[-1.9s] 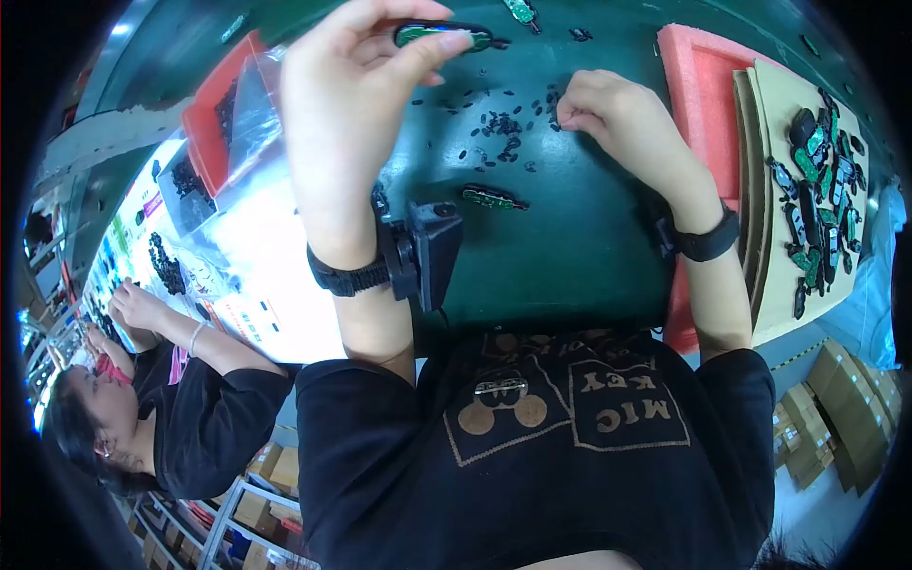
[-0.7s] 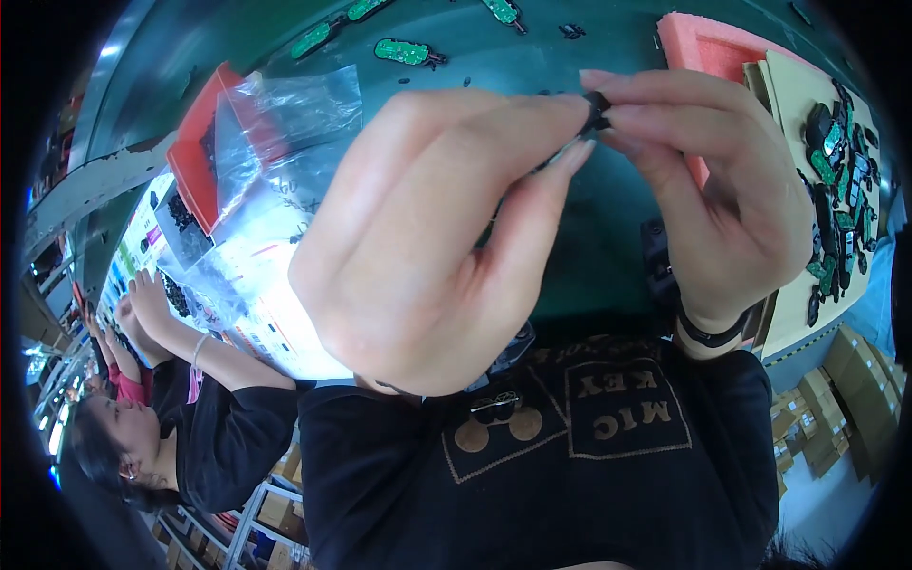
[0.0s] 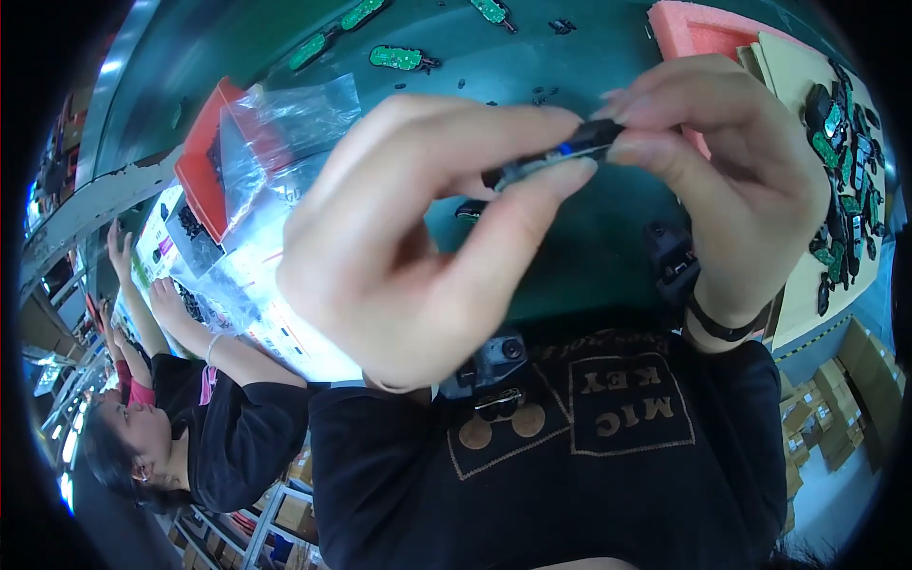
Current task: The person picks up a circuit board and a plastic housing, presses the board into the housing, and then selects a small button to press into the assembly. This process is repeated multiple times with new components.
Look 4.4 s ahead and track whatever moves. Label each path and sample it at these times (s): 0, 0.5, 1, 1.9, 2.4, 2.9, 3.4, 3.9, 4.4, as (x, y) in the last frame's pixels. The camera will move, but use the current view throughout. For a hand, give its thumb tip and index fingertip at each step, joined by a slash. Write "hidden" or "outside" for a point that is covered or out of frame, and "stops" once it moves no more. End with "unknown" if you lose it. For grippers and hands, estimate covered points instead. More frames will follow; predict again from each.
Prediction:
green circuit board in black housing: (556, 154) (557, 125) hidden hidden hidden hidden hidden hidden hidden
green circuit board in black housing: hidden hidden hidden hidden outside (586, 60) (594, 88) (564, 58) hidden
left hand: (536, 177)/(526, 115) (541, 123)/(536, 77) outside outside outside (577, 80)/(581, 17) (570, 92)/(594, 38) (563, 70)/(571, 25) outside
right hand: (634, 141)/(642, 112) (639, 126)/(612, 86) (575, 85)/(568, 72) (557, 88)/(553, 80) (630, 27)/(626, 17) (646, 60)/(635, 34) (645, 75)/(644, 16) (630, 48)/outside (566, 100)/(558, 88)

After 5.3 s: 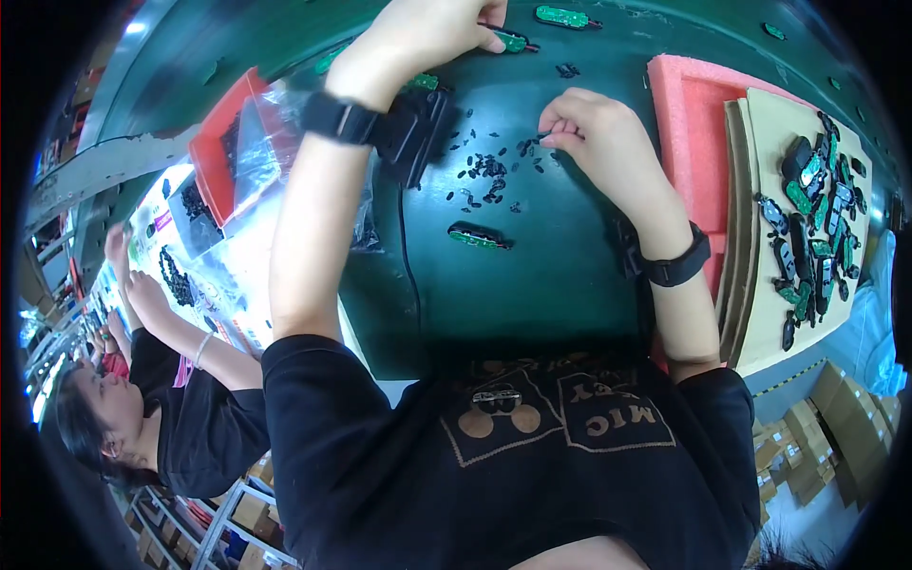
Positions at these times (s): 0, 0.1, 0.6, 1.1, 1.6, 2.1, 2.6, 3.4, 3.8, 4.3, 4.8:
green circuit board in black housing: (504, 40) (503, 33) (441, 90) (415, 92) (435, 95) (477, 117) (524, 152) (559, 149) hidden hidden hidden
left hand: (486, 41)/(482, 22) (488, 41)/(485, 22) (435, 88)/(438, 65) (415, 88)/(415, 56) (438, 90)/(439, 60) (478, 117)/(480, 83) (510, 170)/(517, 124) (535, 161)/(540, 120) outside outside outside
right hand: (552, 137)/(553, 125) (553, 135)/(554, 124) (548, 132)/(546, 126) (578, 140)/(572, 128) (564, 152)/(559, 142) (579, 143)/(576, 135) (599, 145)/(596, 131) (619, 154)/(621, 125) (574, 123)/(567, 109) (527, 139)/(535, 134) (533, 135)/(538, 134)

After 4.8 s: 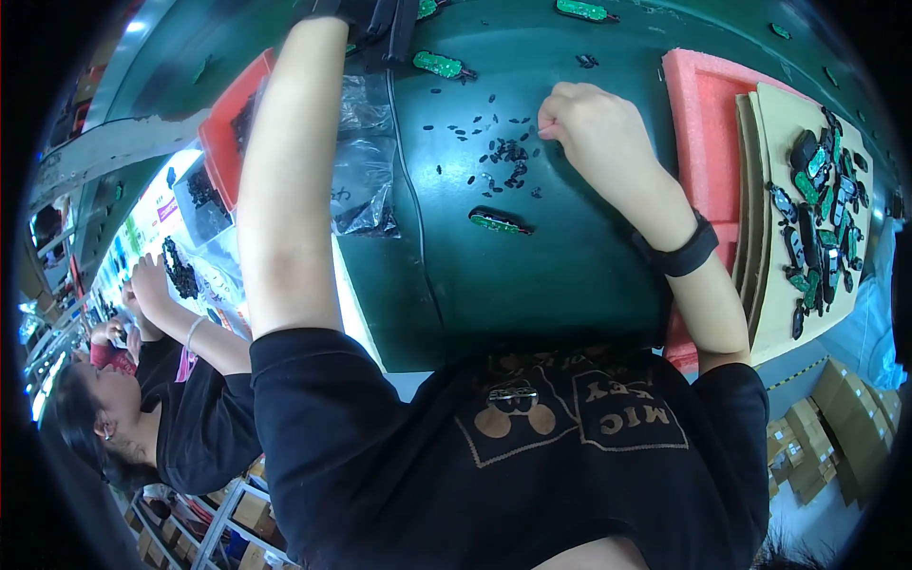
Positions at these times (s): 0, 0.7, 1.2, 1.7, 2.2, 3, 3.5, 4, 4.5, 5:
green circuit board in black housing: hidden (566, 124) (592, 128) (575, 146) hidden hidden hidden hidden hidden hidden
green circuit board in black housing: hidden hidden hidden hidden hidden hidden hidden (567, 112) (598, 124) (576, 106)
left hand: outside (544, 138)/(543, 89) (554, 152)/(560, 112) (552, 152)/(554, 107) outside outside (538, 2)/outside (551, 123)/(549, 79) (566, 136)/(579, 103) (543, 98)/(550, 64)
right hand: (551, 125)/(556, 123) (628, 121)/(625, 106) (627, 124)/(626, 104) (639, 144)/(634, 123) (608, 104)/(602, 95) (535, 129)/(537, 122) (637, 72)/(633, 62) (624, 116)/(619, 97) (627, 127)/(628, 98) (641, 99)/(622, 66)

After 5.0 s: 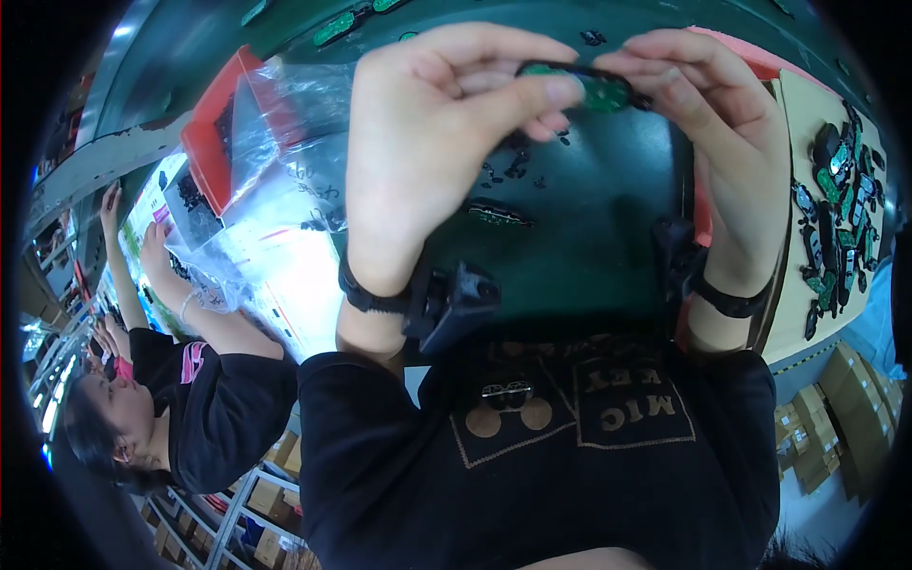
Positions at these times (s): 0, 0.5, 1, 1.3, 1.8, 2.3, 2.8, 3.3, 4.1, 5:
green circuit board in black housing: (389, 3) hidden hidden hidden (592, 83) (597, 110) (593, 78) hidden hidden hidden
left hand: (543, 80)/(550, 42) outside (383, 6)/outside outside (556, 97)/(557, 48) (555, 125)/(571, 70) (553, 76)/(561, 46) outside outside outside
right hand: (656, 82)/(633, 44) (555, 127)/(551, 119) (542, 135)/(547, 127) (593, 83)/(591, 77) (652, 98)/(647, 75) (649, 109)/(649, 79) (670, 73)/(633, 31) (549, 86)/(542, 76) (545, 116)/(542, 111) (544, 103)/(543, 100)

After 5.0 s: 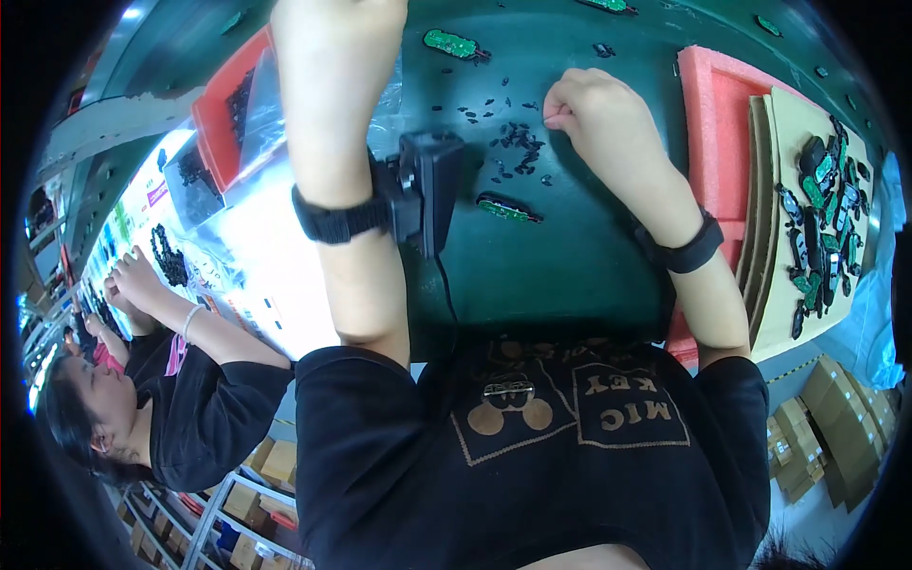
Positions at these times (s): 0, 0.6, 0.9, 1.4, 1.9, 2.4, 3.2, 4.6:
green circuit board in black housing: hidden (519, 62) (546, 72) (593, 111) (640, 114) (603, 106) hidden hidden
left hand: outside (507, 60)/(505, 30) (532, 73)/(530, 40) (570, 118)/(568, 65) (588, 132)/(597, 74) (591, 92)/(587, 68) outside (528, 50)/(526, 23)
right hand: (551, 108)/(551, 105) (668, 78)/(645, 57) (664, 84)/(651, 67) (649, 117)/(653, 103) (656, 127)/(669, 93) (666, 102)/(653, 50) (560, 103)/(557, 91) (606, 81)/(600, 70)

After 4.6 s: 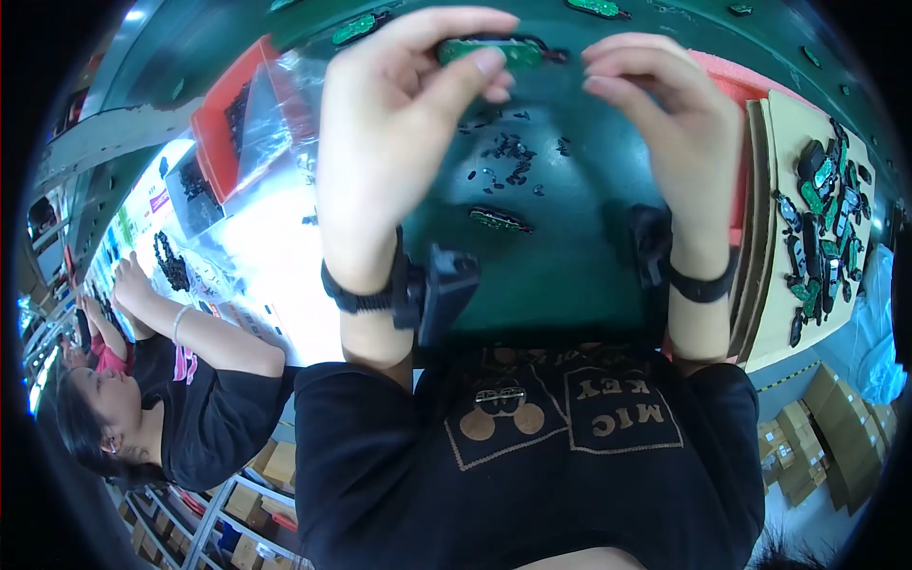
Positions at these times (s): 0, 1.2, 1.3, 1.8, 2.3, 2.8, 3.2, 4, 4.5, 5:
green circuit board in black housing: (499, 53) (576, 158) (578, 158) hidden hidden hidden hidden hidden hidden hidden
green circuit board in black housing: hidden hidden hidden hidden hidden hidden hidden (532, 82) (574, 113) (587, 139)
left hand: (510, 63)/(509, 35) (559, 169)/(563, 112) (561, 170)/(561, 109) outside outside outside outside (503, 99)/(504, 61) (537, 129)/(544, 72) (552, 150)/(557, 85)
right hand: (594, 90)/(588, 79) (641, 155)/(640, 111) (647, 157)/(643, 111) (608, 113)/(597, 92) (579, 133)/(573, 121) (570, 122)/(569, 119) (617, 86)/(600, 73) (664, 82)/(652, 58) (641, 138)/(629, 101) (643, 150)/(646, 123)

